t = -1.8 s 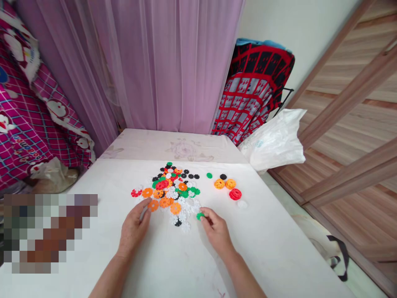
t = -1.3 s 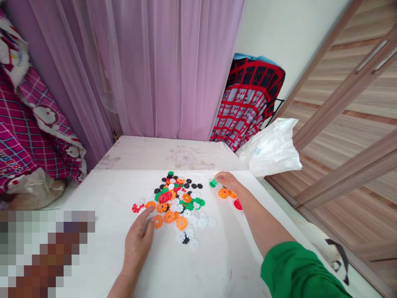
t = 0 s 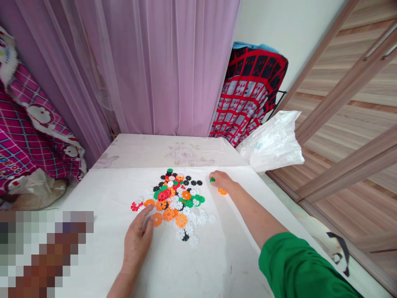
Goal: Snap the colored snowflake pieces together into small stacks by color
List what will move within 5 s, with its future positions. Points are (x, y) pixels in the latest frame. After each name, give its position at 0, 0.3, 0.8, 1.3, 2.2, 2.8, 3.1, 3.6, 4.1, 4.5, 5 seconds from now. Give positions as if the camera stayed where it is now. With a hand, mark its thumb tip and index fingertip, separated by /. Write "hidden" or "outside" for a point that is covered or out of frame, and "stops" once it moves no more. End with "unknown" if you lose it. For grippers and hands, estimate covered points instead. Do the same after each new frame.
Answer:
green snowflake piece: (197, 198) (197, 198) (197, 198) (197, 198) (219, 176) (213, 180) (213, 180) (212, 181) (212, 181) hidden hidden
green snowflake piece: (202, 199) (202, 199) (202, 199) (202, 199) (202, 199) (202, 199) (202, 199) (201, 198) (215, 178) (213, 180) (212, 180)
left hand: (151, 217)/(152, 206) (151, 217)/(153, 206) (152, 217)/(154, 206) (152, 216)/(154, 206) (147, 209)/(149, 200) stops
right hand: (214, 182)/(210, 181) (210, 184)/(206, 180) (204, 202)/(194, 196) (200, 201)/(195, 195) (220, 179)/(218, 175) (215, 182)/(212, 176) (215, 185)/(210, 184) (203, 200)/(198, 193) (216, 181)/(213, 173) (215, 181)/(212, 175) (216, 183)/(211, 186)

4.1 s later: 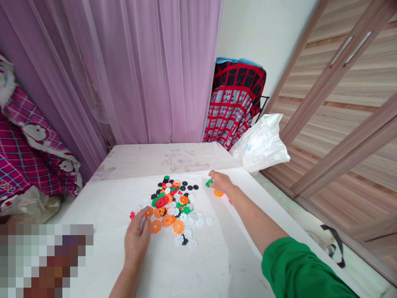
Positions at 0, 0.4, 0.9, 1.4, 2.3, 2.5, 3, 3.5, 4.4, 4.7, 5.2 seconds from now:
green snowflake piece: (187, 210) (187, 210) (187, 210) (187, 210) (196, 207) (198, 207) (202, 201) (206, 186) stops
right hand: (212, 184)/(208, 177) (211, 184)/(208, 179) (212, 187)/(208, 190) (189, 213)/(181, 210) (192, 213)/(188, 214) (200, 203)/(194, 205) (205, 203)/(202, 201) (207, 189)/(205, 181) (212, 193)/(208, 192) (205, 207)/(204, 203) (204, 206)/(203, 201)

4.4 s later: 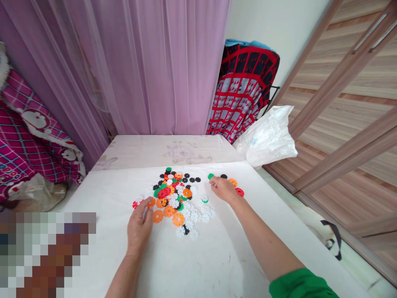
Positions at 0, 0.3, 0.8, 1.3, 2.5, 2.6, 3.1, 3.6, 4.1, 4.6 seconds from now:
green snowflake piece: (205, 200) (205, 200) (202, 197) (203, 198) (210, 178) (210, 177) (210, 177) (210, 177) hidden hidden
green snowflake piece: hidden hidden hidden hidden hidden hidden (190, 194) (191, 194) (211, 177) (211, 174)
right hand: (214, 186)/(210, 185) (207, 200)/(206, 196) (205, 198)/(204, 194) (206, 203)/(200, 197) (204, 181)/(200, 177) (195, 189)/(188, 185) (200, 195)/(196, 196) (190, 197)/(185, 189) (214, 181)/(209, 170) (213, 176)/(209, 167)

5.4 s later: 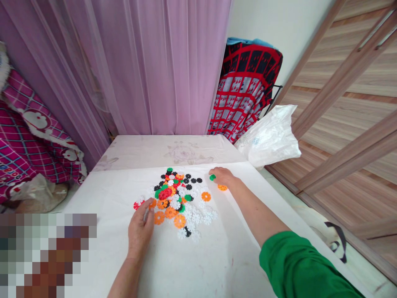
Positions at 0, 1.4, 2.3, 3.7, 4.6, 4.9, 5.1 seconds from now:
orange snowflake piece: (206, 196) (223, 182) stops
white snowflake piece: hidden hidden hidden (212, 213) (216, 214) (253, 204) (252, 203)
left hand: (151, 209)/(152, 200) (150, 208)/(152, 199) (150, 208)/(152, 199) (181, 225)/(179, 211) (175, 233)/(175, 218) stops
right hand: (216, 178)/(209, 175) (229, 179)/(225, 180) (223, 184)/(218, 180) (214, 218)/(213, 209) (217, 215)/(218, 212) (249, 202)/(251, 201) (249, 202)/(251, 200)

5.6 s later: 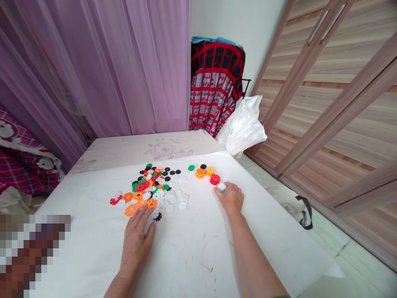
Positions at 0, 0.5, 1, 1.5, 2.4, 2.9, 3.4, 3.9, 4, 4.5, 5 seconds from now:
white snowflake piece: hidden hidden hidden (194, 197) (198, 200) (199, 198) (225, 186) (224, 190) (222, 187) stops
right hand: (218, 188)/(225, 184) (220, 188)/(223, 187) (220, 189)/(224, 188) (197, 197)/(194, 194) (205, 195)/(201, 192) (199, 201)/(198, 192) (223, 186)/(228, 179) (221, 190)/(221, 190) (218, 194)/(216, 196) (219, 193)/(216, 193) (219, 186)/(226, 182)

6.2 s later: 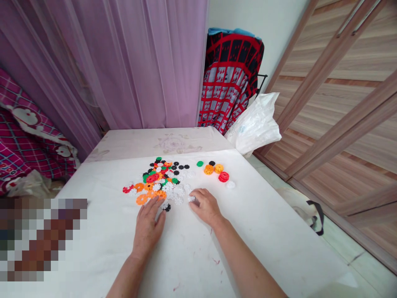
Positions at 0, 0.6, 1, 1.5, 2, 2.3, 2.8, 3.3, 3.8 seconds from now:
white snowflake piece: (192, 199) (235, 182) (233, 183) (231, 185) (231, 185) (231, 185) hidden hidden hidden
white snowflake piece: hidden (191, 195) (191, 195) (191, 195) (191, 195) (191, 195) (236, 184) (233, 184) (231, 184)
right hand: (192, 202)/(189, 197) (230, 182)/(236, 175) (232, 183)/(237, 176) (226, 187)/(223, 184) (193, 199)/(193, 193) (193, 198)/(191, 192) (234, 184)/(236, 181) (232, 184)/(232, 181) (198, 194)/(197, 190)

